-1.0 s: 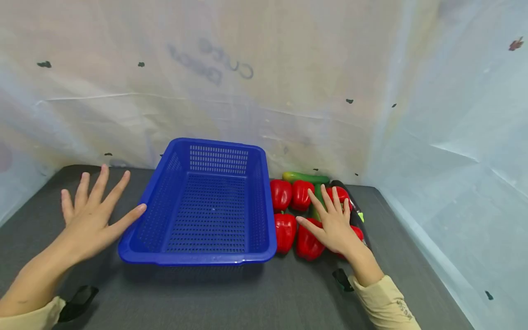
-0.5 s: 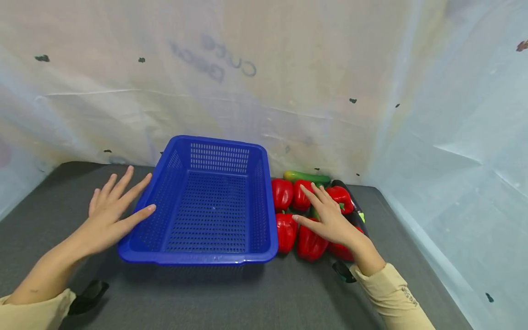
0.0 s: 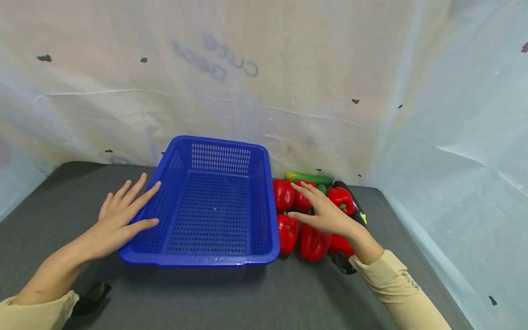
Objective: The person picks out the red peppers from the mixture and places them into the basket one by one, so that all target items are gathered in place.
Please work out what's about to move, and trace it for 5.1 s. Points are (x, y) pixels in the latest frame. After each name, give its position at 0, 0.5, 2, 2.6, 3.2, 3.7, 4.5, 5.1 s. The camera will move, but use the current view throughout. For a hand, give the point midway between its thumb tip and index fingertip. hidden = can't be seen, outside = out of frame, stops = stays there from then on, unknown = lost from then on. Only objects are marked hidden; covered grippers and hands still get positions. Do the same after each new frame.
red bell pepper: (283, 194) (283, 194) (280, 191) (281, 190) (284, 181) (287, 174) (282, 155) (265, 146)
right hand: (286, 200) (282, 192) (269, 192) (270, 190) (275, 182) (277, 175) (272, 158) (255, 149)

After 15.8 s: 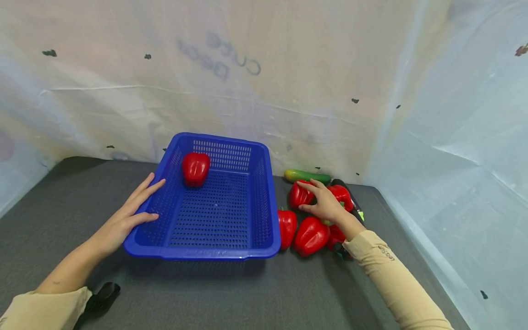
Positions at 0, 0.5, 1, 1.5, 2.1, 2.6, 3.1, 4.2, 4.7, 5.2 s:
red bell pepper: (301, 195) (302, 196) (303, 193) (304, 189) (302, 180) (296, 172) (288, 161) (269, 151) (258, 148) (245, 159)
right hand: (295, 195) (295, 197) (296, 196) (298, 193) (297, 184) (291, 175) (282, 164) (261, 153) (251, 148) (237, 155)

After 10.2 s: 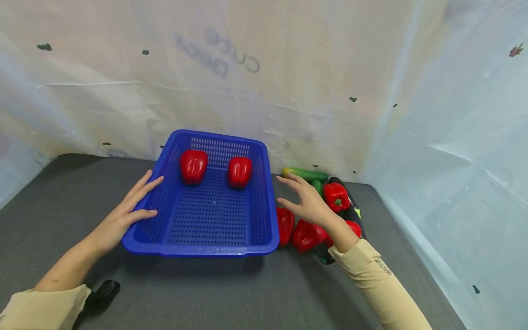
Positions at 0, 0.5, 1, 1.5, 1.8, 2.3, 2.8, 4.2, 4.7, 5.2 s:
red bell pepper: (284, 225) (284, 225) (284, 225) (284, 225) (284, 225) (285, 224) (288, 215) (291, 192) (289, 185) (284, 178)
right hand: (273, 189) (277, 204) (279, 219) (278, 229) (277, 229) (278, 228) (285, 219) (289, 198) (288, 191) (283, 184)

